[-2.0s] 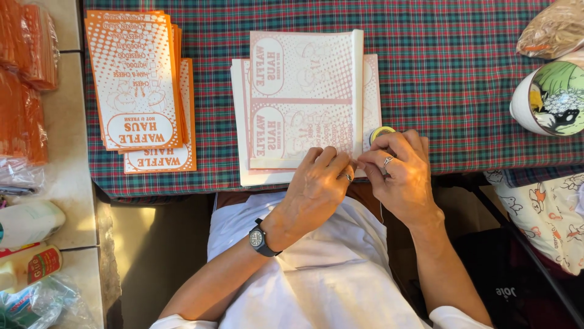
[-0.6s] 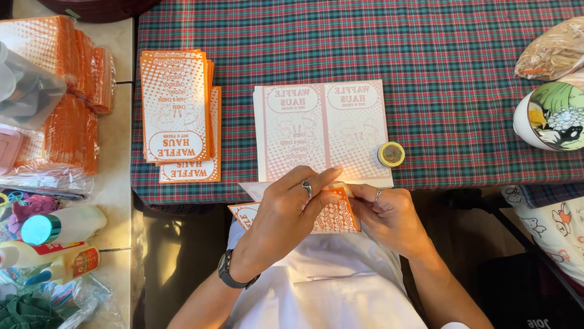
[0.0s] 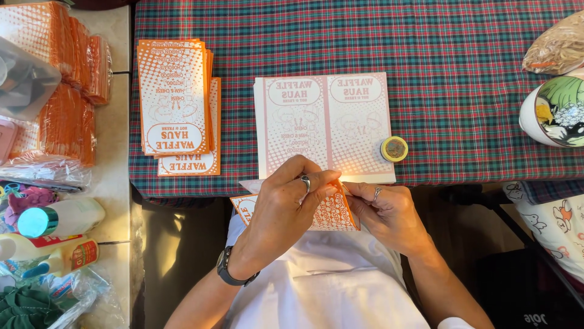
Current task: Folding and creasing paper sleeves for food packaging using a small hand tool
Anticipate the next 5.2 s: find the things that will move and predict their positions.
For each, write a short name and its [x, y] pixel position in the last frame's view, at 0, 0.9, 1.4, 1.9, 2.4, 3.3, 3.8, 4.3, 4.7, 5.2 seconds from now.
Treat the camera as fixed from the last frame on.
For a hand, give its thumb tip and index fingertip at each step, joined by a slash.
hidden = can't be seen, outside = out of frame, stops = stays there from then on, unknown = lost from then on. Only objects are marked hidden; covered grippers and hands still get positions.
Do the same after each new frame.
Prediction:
orange and white Waffle Haus paper sleeve: [318, 208] [304, 207] [307, 200] [307, 199] [313, 201] [314, 128] stops
small round yellow creasing tool: [394, 149] [394, 149] [394, 149] [394, 149] [394, 149] [394, 149] [394, 149] [394, 149] [391, 148] [381, 155]
left hand: [335, 184]/[338, 174] [309, 170]/[307, 163] [304, 173]/[306, 164] [305, 176]/[306, 167] [304, 166]/[314, 166] [292, 183]/[290, 186] [298, 182]/[295, 183] [301, 174]/[301, 165] [300, 175]/[303, 166] [303, 179]/[304, 165]
right hand: [349, 198]/[339, 192] [354, 227]/[356, 226] [355, 212]/[359, 207] [355, 210]/[357, 207] [357, 198]/[368, 192] [341, 173]/[338, 175] [340, 175]/[336, 176] [346, 175]/[344, 168] [383, 156]/[386, 140] [340, 178]/[335, 174]

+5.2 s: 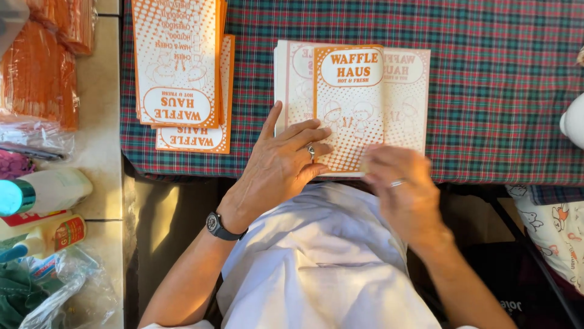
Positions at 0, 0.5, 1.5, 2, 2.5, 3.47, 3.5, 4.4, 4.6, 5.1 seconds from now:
orange and white Waffle Haus paper sleeve: [349, 110] [349, 107] [344, 109] [349, 112] [350, 111] [347, 117] [346, 118] [176, 52] [174, 61] [174, 61]
small round yellow creasing tool: [415, 148] [404, 154] [356, 127] [378, 160] [374, 165] [475, 143] [481, 139] [484, 128] stops
white sheet with faint mirrored Waffle Haus print: [395, 108] [395, 108] [395, 108] [395, 108] [395, 108] [395, 108] [395, 108] [351, 125] [346, 121] [352, 115]
left hand: [326, 167]/[329, 152] [328, 167]/[327, 154] [325, 172]/[328, 115] [328, 172]/[334, 118] [332, 172]/[334, 130] [326, 206]/[328, 156] [322, 212]/[327, 158] [152, 11]/[137, 17] [290, 106]/[251, 80] [305, 131]/[285, 99]
right hand: [370, 171]/[365, 167] [394, 159]/[401, 155] [337, 133]/[353, 124] [360, 163]/[376, 149] [356, 171]/[370, 156] [464, 142]/[475, 133] [474, 140]/[485, 130] [390, 168]/[399, 154] [388, 165]/[397, 154] [384, 171]/[396, 151]

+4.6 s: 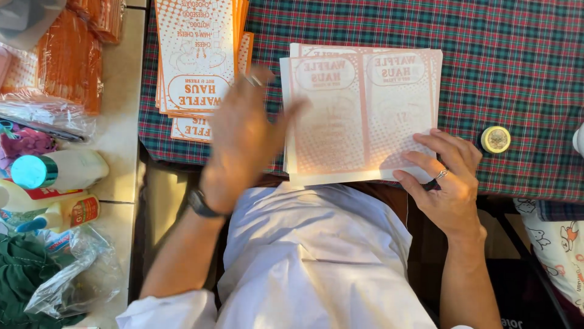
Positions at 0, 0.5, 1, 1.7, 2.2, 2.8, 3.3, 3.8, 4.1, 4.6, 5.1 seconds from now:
left hand: [305, 103]/[270, 76] [317, 130]/[300, 97] [322, 178]/[306, 134] [320, 179]/[298, 126] [316, 172]/[300, 141] [316, 171]/[298, 154] [316, 172]/[299, 154] [321, 171]/[300, 155] stops
right hand: [397, 168]/[406, 158] [393, 173]/[406, 154] [394, 174]/[425, 121] [371, 126]/[391, 41] [406, 182]/[429, 160] [407, 182]/[427, 161] [406, 180]/[429, 159] [409, 177]/[431, 159] [408, 177]/[430, 162] [406, 177]/[428, 164] [386, 96]/[410, 50]

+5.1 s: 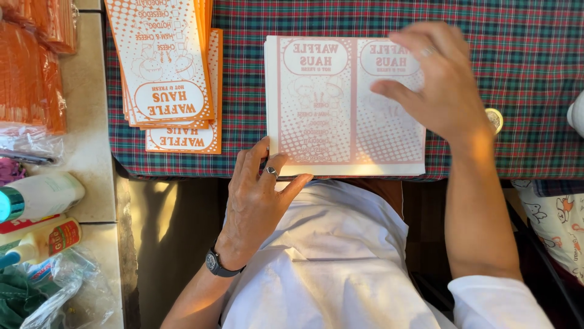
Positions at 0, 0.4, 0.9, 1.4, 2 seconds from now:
left hand: [308, 172]/[283, 156] [308, 171]/[283, 154] [309, 174]/[285, 157] [314, 171]/[285, 166] [288, 157]/[297, 163]
right hand: [371, 88]/[392, 35] [343, 72]/[358, 22] [345, 174]/[352, 166] stops

